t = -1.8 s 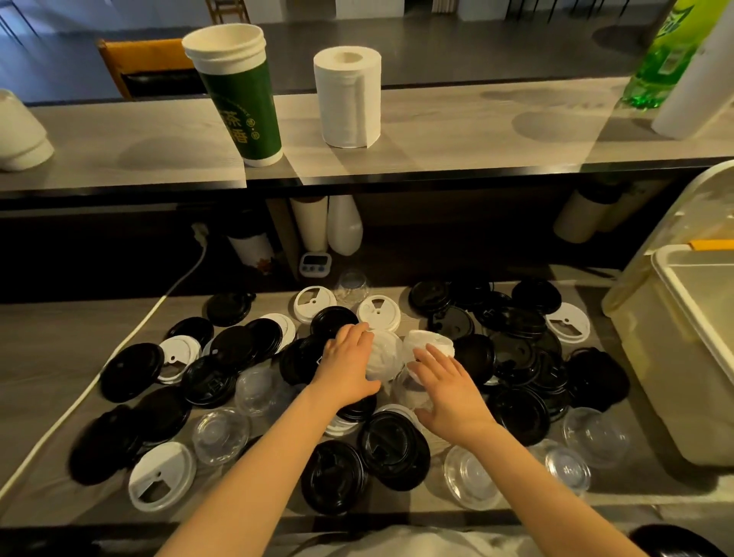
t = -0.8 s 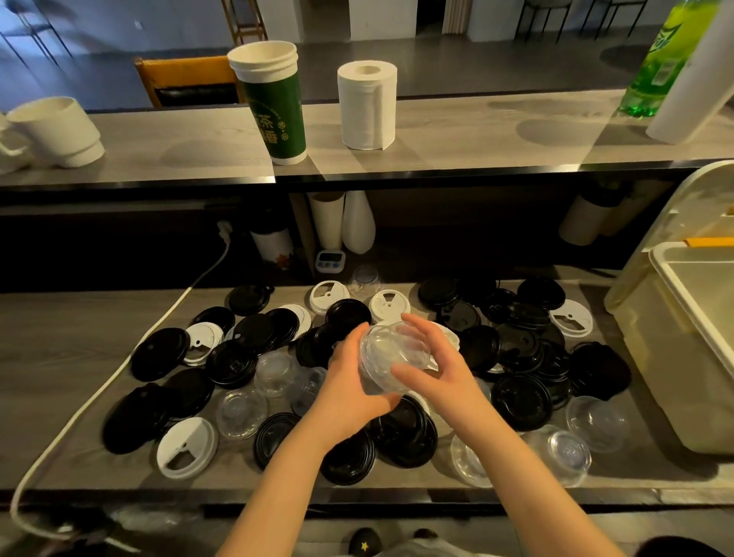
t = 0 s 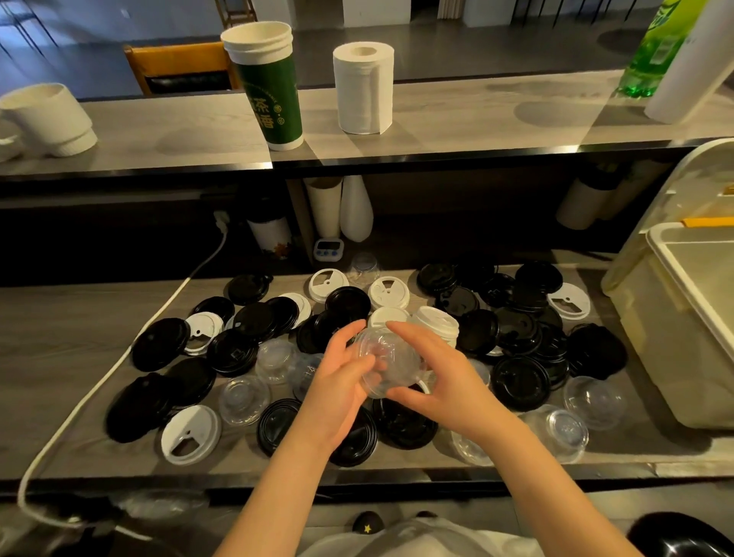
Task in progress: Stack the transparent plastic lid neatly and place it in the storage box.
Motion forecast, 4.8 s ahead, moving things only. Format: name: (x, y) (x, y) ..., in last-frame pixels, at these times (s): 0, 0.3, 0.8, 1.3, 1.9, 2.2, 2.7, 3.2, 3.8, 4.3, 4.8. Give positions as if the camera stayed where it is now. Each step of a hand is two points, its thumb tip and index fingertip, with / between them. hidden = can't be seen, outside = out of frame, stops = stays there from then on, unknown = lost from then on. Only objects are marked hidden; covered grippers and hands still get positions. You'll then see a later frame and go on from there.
transparent plastic lid stack: (387, 361) (389, 363) (402, 376) (417, 365) (424, 358) (411, 368) (371, 360) (379, 351) (423, 322) (658, 268) outside
transparent plastic lid: (471, 443) (471, 443) (475, 430) (447, 375) (439, 361) hidden hidden hidden hidden hidden hidden
transparent plastic lid: (475, 377) (475, 377) (475, 377) hidden hidden hidden (460, 378) (434, 320) (435, 314) hidden hidden
left hand: (374, 357)/(371, 323) (379, 368)/(377, 342) (396, 383)/(393, 351) (415, 379)/(410, 339) (415, 354)/(407, 306) (411, 364)/(403, 329) (365, 340)/(360, 327) (358, 327)/(375, 324) (414, 298)/(424, 297) (643, 233)/(620, 249) (719, 282)/(685, 238)
right hand: (382, 392)/(385, 318) (460, 391)/(466, 353) (467, 443)/(481, 396) (440, 384)/(463, 346) (427, 384)/(444, 335) (398, 392)/(420, 331) (456, 393)/(461, 349) (425, 333)/(448, 284) (411, 337)/(433, 271) (641, 295)/(692, 221) outside

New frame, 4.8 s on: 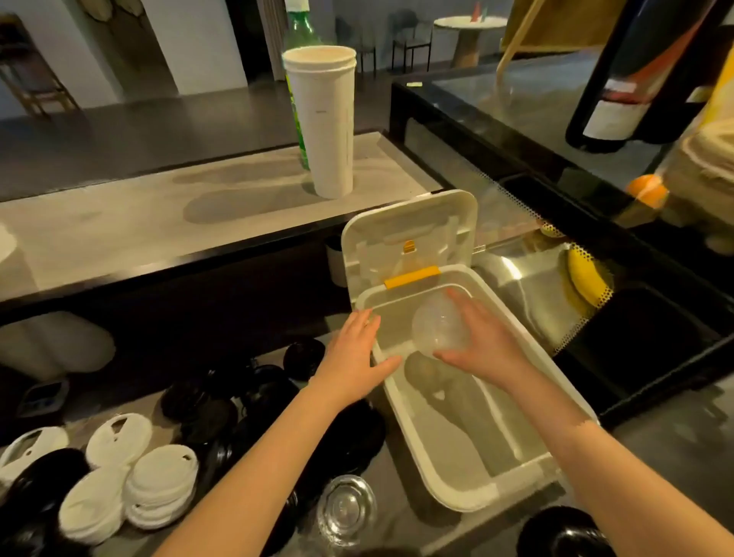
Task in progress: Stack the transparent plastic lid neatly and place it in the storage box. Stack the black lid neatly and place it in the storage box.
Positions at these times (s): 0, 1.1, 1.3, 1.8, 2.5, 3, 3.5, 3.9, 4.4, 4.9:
transparent plastic lid stack: (440, 325) (436, 353) stops
black lid stack: (210, 464) (210, 464) (210, 464) (210, 464) (210, 464) (220, 455) (149, 418) (152, 416) (154, 412) (158, 404)
black lid: hidden hidden hidden hidden (254, 406) (254, 406) (249, 392) (262, 393) (195, 381) (159, 403)
left hand: (401, 352)/(377, 307) (404, 365)/(377, 313) (404, 364)/(377, 312) (390, 356)/(372, 314) (178, 448)/(167, 411) (219, 488)/(219, 418) (169, 439)/(126, 382) (177, 430)/(133, 385) (146, 398)/(142, 376) (142, 403)/(142, 382)
right hand: (434, 352)/(446, 285) (443, 349)/(418, 331) (443, 342)/(426, 327) (430, 336)/(424, 311) (259, 426)/(261, 396) (272, 430)/(283, 388) (237, 405)/(280, 392) (261, 395)/(274, 365) (204, 380)/(205, 353) (169, 400)/(177, 370)

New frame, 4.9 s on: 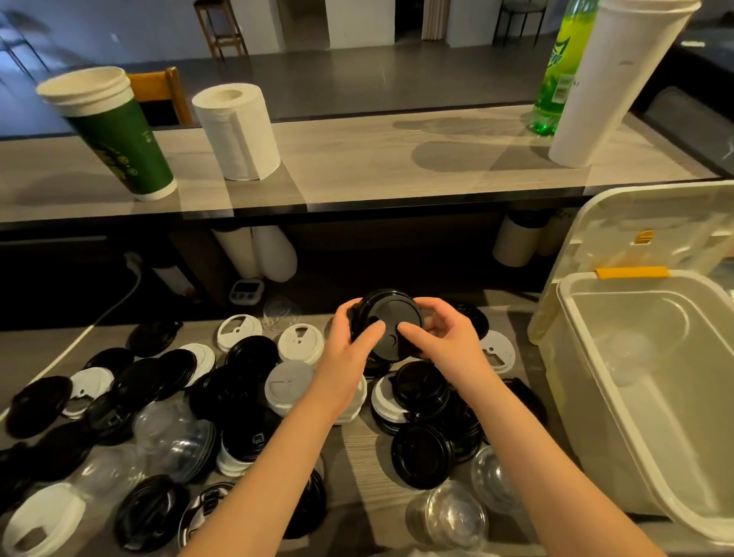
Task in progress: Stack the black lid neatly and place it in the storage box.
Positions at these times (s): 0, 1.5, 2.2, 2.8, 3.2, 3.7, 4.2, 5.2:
transparent plastic lid: (495, 479) (495, 479) (495, 479) (495, 479) (491, 474) (525, 412) (689, 341) (623, 345)
black lid stack: (387, 325) (350, 349) (396, 369) (401, 361) (426, 379) (459, 363) (631, 322) (650, 312)
black lid: (420, 387) (394, 334) (401, 364) hidden hidden hidden hidden hidden
left hand: (383, 320)/(376, 302) (343, 345)/(341, 328) (378, 356)/(390, 346) (387, 359)/(390, 341) (413, 378)/(413, 360) (432, 355)/(424, 336) (574, 307)/(575, 293) (603, 303)/(578, 286)
right hand: (399, 324)/(406, 300) (380, 357)/(398, 296) (389, 403)/(399, 323) (499, 408)/(502, 370) (494, 495)/(482, 433) (514, 426)/(526, 378) (678, 344)/(714, 315) (619, 353)/(629, 307)

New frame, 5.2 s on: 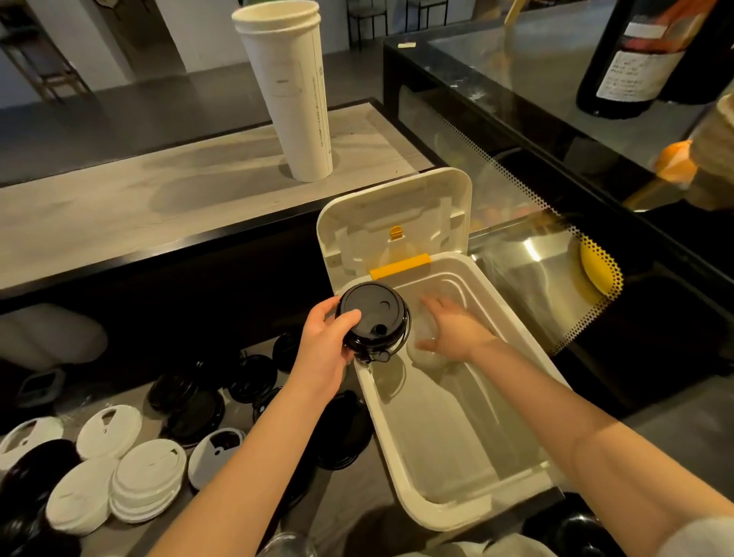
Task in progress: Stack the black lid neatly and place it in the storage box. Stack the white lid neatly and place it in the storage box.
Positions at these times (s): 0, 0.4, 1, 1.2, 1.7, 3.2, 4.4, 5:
black lid stack: (372, 317) (395, 318) (422, 404) (419, 410) (415, 417) (455, 395) stops
white lid stack: (149, 471) (149, 471) (149, 471) (149, 471) (149, 471) hidden (102, 449) (32, 471)
white lid: hidden hidden hidden hidden hidden hidden (60, 526) (138, 481)
left hand: (356, 311)/(345, 296) (386, 315)/(373, 294) (384, 367)/(371, 330) (383, 367)/(370, 331) (389, 392)/(365, 325) (241, 405)/(237, 367) (75, 450)/(88, 433) outside
right hand: (416, 343)/(421, 294) (407, 320)/(406, 291) (425, 402)/(415, 376) (417, 408)/(412, 383) (412, 425)/(384, 392) (297, 371)/(297, 344) (58, 505)/(69, 409) (108, 497)/(153, 431)

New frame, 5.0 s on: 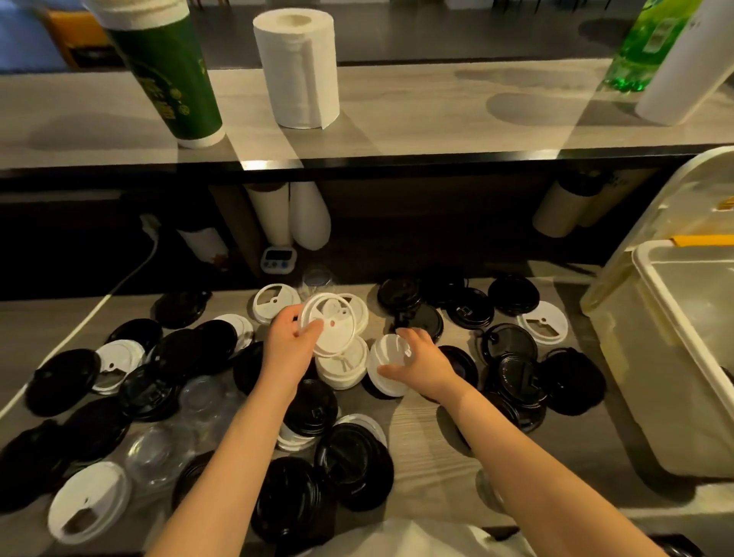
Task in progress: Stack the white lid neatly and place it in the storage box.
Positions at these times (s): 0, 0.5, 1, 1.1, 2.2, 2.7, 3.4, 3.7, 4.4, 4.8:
transparent plastic lid: (495, 488) (495, 488) (495, 488) (495, 488) (522, 476) (635, 388) (696, 304) (659, 322) hidden hidden
white lid stack: (328, 324) (346, 326) (377, 333) (384, 337) (452, 395) (572, 362) outside outside outside outside
white lid: (390, 363) (419, 322) (383, 331) (390, 334) hidden hidden hidden hidden hidden hidden
left hand: (319, 322)/(316, 308) (338, 319)/(338, 307) (374, 337)/(374, 309) (378, 341)/(379, 312) (435, 394)/(438, 368) (524, 354)/(518, 326) (704, 280)/(716, 258) (693, 291)/(683, 270) outside/(715, 280) outside/(711, 303)
right hand: (376, 367)/(398, 325) (400, 344)/(421, 286) (361, 370)/(377, 288) (371, 377)/(385, 290) (508, 502)/(531, 441) (629, 408)/(676, 353) (716, 317)/(727, 270) (690, 333)/(686, 293) outside outside

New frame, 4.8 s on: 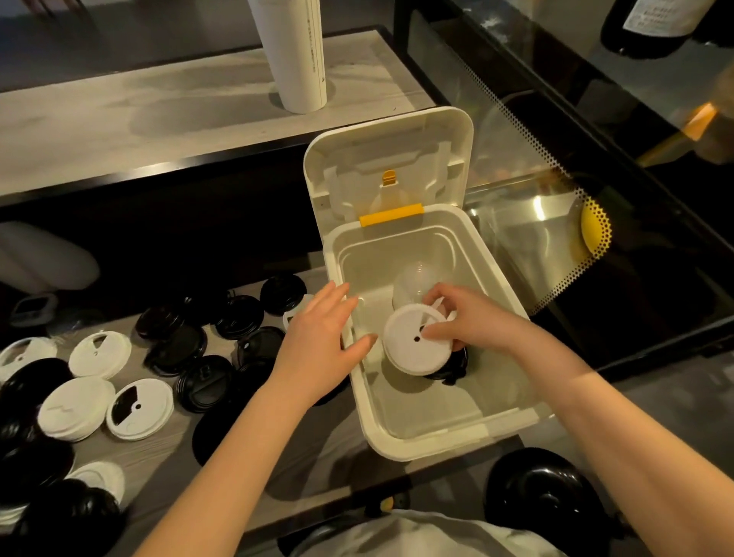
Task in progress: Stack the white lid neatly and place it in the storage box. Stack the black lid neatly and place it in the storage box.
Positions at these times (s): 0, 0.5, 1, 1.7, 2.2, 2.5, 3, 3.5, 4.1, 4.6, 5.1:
black lid stack: (448, 361) (448, 361) (432, 350) (384, 333) stops
white lid stack: (416, 339) (408, 403) (409, 400) (409, 400) (411, 400) (429, 373) (442, 352) stops
black lid: (220, 439) (220, 439) (220, 439) (220, 439) (220, 439) (220, 439) (220, 439) (220, 439) (227, 436) (177, 392) (163, 391)
black lid: (252, 385) (252, 385) (252, 385) (252, 385) (252, 385) (252, 385) (252, 385) (252, 385) (251, 386) (203, 352) (173, 384)
left hand: (375, 331)/(357, 282) (378, 353)/(357, 288) (377, 352)/(357, 290) (376, 350)/(358, 293) (375, 350)/(358, 294) (376, 349)/(360, 293) (368, 340)/(350, 284) (221, 353)/(205, 325) (228, 462)/(213, 398) (184, 382)/(160, 367) (141, 374)/(144, 359)
right hand: (420, 334)/(420, 311) (401, 393)/(386, 374) (444, 345)/(415, 325) (398, 344)/(382, 328) (431, 400)/(394, 399) (437, 359)/(419, 355) (416, 320)/(414, 304) (270, 308)/(273, 289) (260, 410)/(243, 358) (191, 382)/(211, 306) (161, 425)/(167, 347)

